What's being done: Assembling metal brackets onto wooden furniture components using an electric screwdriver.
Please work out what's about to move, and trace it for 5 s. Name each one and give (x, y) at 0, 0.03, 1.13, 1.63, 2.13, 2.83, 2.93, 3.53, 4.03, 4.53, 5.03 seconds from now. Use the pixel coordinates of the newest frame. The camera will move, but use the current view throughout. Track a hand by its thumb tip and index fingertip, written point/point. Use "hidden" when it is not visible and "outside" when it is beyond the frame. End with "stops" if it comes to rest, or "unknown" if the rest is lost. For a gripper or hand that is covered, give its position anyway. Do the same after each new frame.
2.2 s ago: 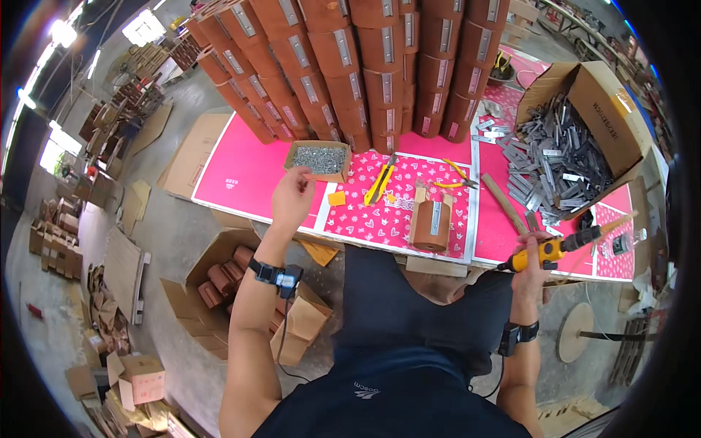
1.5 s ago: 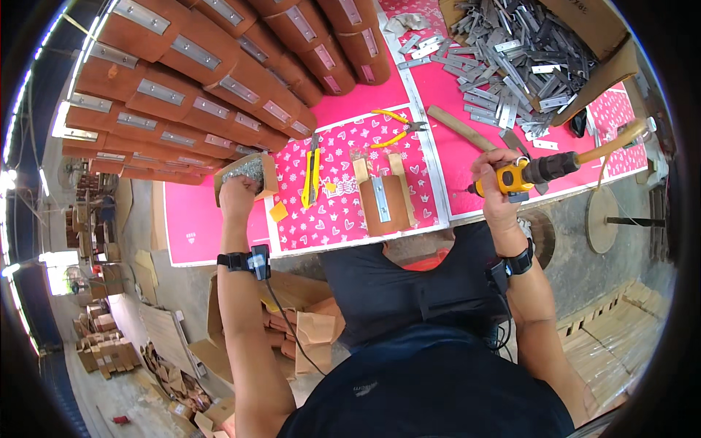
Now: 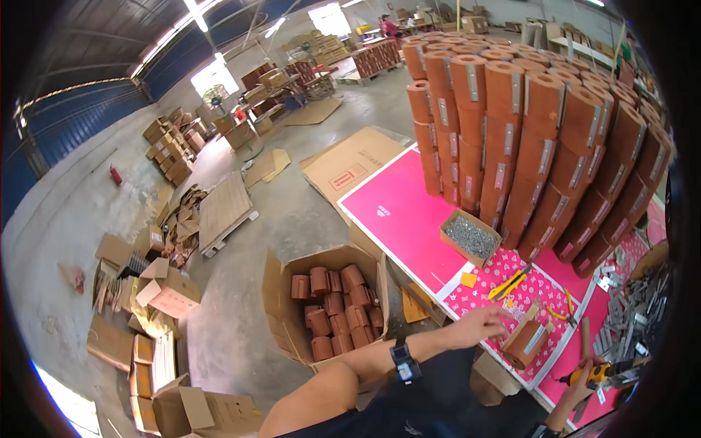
yellow electric screwdriver: (597, 374) (598, 372) (600, 365) (596, 363) (592, 323) (591, 313) (591, 312) (587, 313) (585, 310) (606, 350) (587, 383)
small metal screw: hidden hidden (523, 369) (523, 368) (542, 334) (538, 334) hidden hidden hidden hidden hidden
left hand: (503, 329)/(509, 320) (505, 332)/(511, 323) (517, 370)/(521, 365) (517, 370)/(523, 364) (537, 339)/(540, 332) (533, 339)/(536, 332) (531, 343)/(537, 330) (526, 352)/(535, 319) (527, 353)/(537, 319) (527, 356)/(539, 312) (509, 358)/(535, 314)
right hand: (590, 362)/(596, 359) (592, 361)/(597, 357) (585, 355)/(593, 345) (577, 354)/(586, 344) (569, 314)/(575, 306) (570, 306)/(574, 301) (569, 307)/(573, 301) (564, 309)/(569, 305) (560, 308)/(562, 306) (590, 336)/(598, 329) (573, 374)/(578, 368)

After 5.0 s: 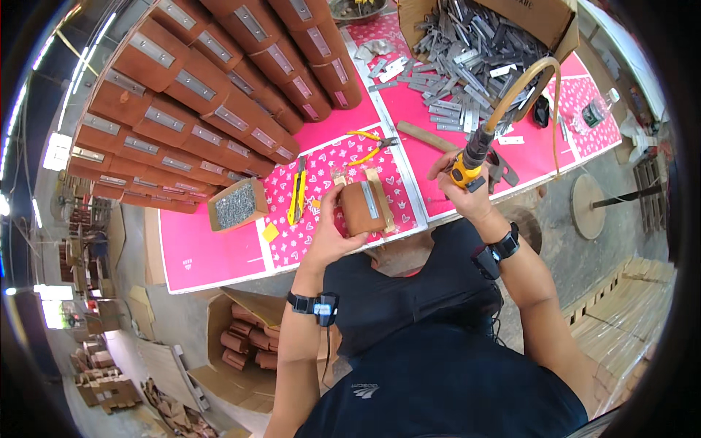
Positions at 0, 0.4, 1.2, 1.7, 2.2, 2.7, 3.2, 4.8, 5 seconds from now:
yellow electric screwdriver: (468, 168) (468, 165) (491, 174) (494, 188) (496, 176) (417, 138) (428, 150) stops
brown wooden cylinder with bracket: (363, 206) (362, 202) (134, 274) (72, 193) (80, 181) hidden hidden hidden hidden
left hand: (370, 235)/(344, 184) (367, 222)/(339, 185) (153, 269)/(126, 270) (85, 186)/(61, 195) (90, 177)/(76, 177) (245, 329)/(250, 332) unknown
right hand: (442, 177)/(440, 168) (442, 175)/(442, 164) (467, 172)/(470, 161) (473, 180)/(477, 169) (476, 186)/(477, 167) (427, 155)/(427, 134) (516, 269)/(516, 267) (476, 375)/(474, 380) (478, 372)/(478, 377)

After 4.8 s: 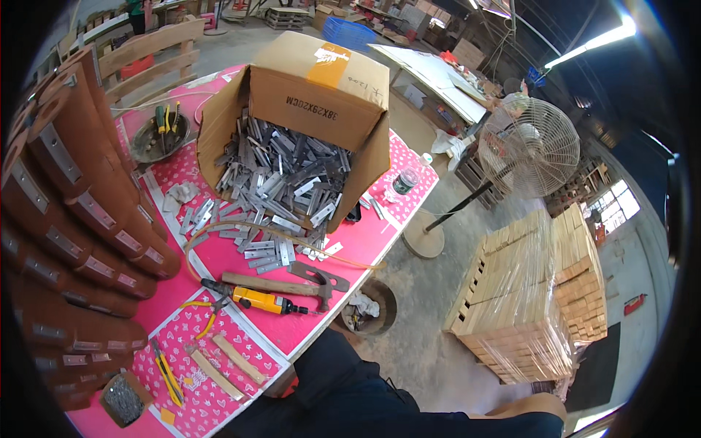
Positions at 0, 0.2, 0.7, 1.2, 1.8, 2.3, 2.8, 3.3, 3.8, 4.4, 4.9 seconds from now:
yellow electric screwdriver: (257, 300) (257, 300) (257, 300) (257, 300) (257, 300) (257, 300) (257, 300) (257, 300) (251, 289) (358, 313) (304, 303)
right hand: (413, 422)/(415, 422) (413, 418)/(416, 419) (414, 417)/(418, 418) (414, 415)/(420, 417) (413, 416)/(420, 418) (418, 420)/(425, 422) (447, 398)/(458, 394) (279, 292)/(278, 273) (273, 298)/(257, 274) (334, 336)/(321, 312) (296, 321)/(276, 307)

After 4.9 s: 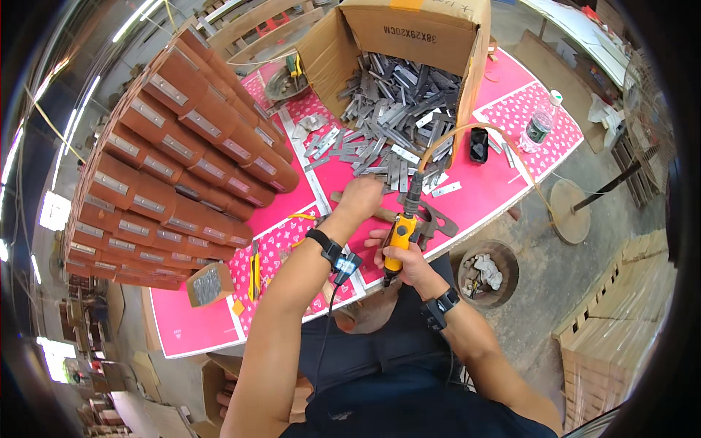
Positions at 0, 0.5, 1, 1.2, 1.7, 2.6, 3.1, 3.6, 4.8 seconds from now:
yellow electric screwdriver: (401, 235) (409, 230) (409, 233) (416, 227) (418, 222) (408, 233) stops
brown wooden cylinder: hidden hidden hidden hidden (269, 389) (234, 398) (261, 301) (293, 278) (293, 278)
flat metal bracket: hidden (278, 226) (214, 326) (193, 373) hidden hidden (259, 314) (276, 307) (281, 270)
left hand: (379, 196)/(376, 191) (276, 230)/(278, 228) (210, 321)/(207, 317) (197, 372)/(195, 371) (271, 391)/(274, 399) (224, 399)/(232, 396) (270, 304)/(253, 292) (302, 304)/(268, 287) (273, 258)/(278, 251)
right hand: (385, 252)/(373, 234) (393, 243)/(381, 228) (399, 233)/(389, 218) (407, 225)/(396, 211) (410, 218)/(398, 206) (397, 237)/(386, 224) stops

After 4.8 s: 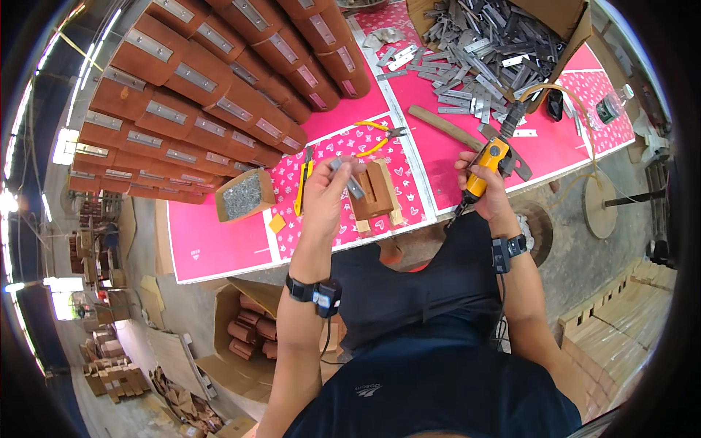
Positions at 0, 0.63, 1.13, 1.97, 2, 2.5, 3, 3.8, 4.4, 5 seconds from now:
yellow electric screwdriver: (489, 162) (488, 162) (488, 163) (484, 161) (486, 159) (473, 161) (471, 154) (471, 156) (471, 157) (468, 164)
brown wooden cylinder: (371, 192) (371, 192) (375, 193) (368, 194) (369, 192) (376, 206) (375, 195) (379, 198) (376, 199) (374, 205)
flat metal bracket: (349, 181) (365, 181) (370, 190) (365, 192) (366, 190) (366, 199) (363, 189) hidden hidden hidden
left hand: (343, 164)/(348, 158) (369, 170)/(369, 160) (386, 213)/(364, 163) (386, 219)/(359, 171) (388, 219)/(361, 170) (369, 217)/(353, 174) (368, 181)/(353, 168) (384, 224)/(359, 177) (384, 223)/(361, 180) (378, 229)/(365, 189)
right hand: (474, 168)/(462, 155) (474, 169)/(462, 156) (474, 168)/(462, 156) (470, 164)/(459, 154) (473, 164)/(463, 153) (454, 168)/(447, 159) (454, 161)/(444, 153) (454, 162)/(444, 154) (454, 161)/(445, 153) (451, 168)/(446, 161)

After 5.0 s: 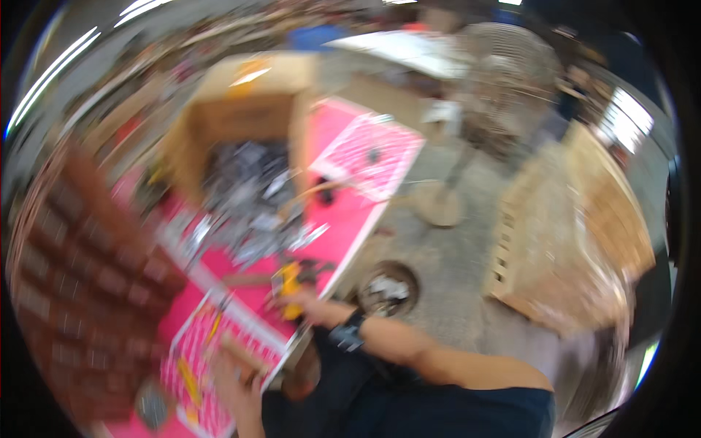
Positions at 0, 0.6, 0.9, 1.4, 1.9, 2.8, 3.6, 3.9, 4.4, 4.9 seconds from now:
yellow electric screwdriver: (290, 287) (307, 274) (290, 289) (288, 278) (285, 279) (251, 315) (263, 310) (259, 317) (258, 324) (226, 332)
small metal screw: hidden hidden hidden hidden hidden hidden (275, 368) (277, 367) (277, 366) (240, 357)
left hand: (259, 376)/(227, 354) (157, 404)/(151, 403) (154, 389)/(151, 386) (167, 366)/(158, 361) (186, 384)/(175, 378) (251, 390)/(252, 382) (274, 375)/(272, 371) (277, 374)/(275, 371) (276, 373)/(272, 371) (245, 363)/(237, 359)
right hand: (278, 300)/(273, 296) (297, 282)/(288, 277) (283, 299)/(277, 294) (277, 293)/(269, 289) (274, 293)/(268, 290) (250, 348)/(236, 333) (244, 334)/(228, 311) (242, 337)/(232, 320) (243, 345)/(233, 329) (210, 352)/(202, 340)

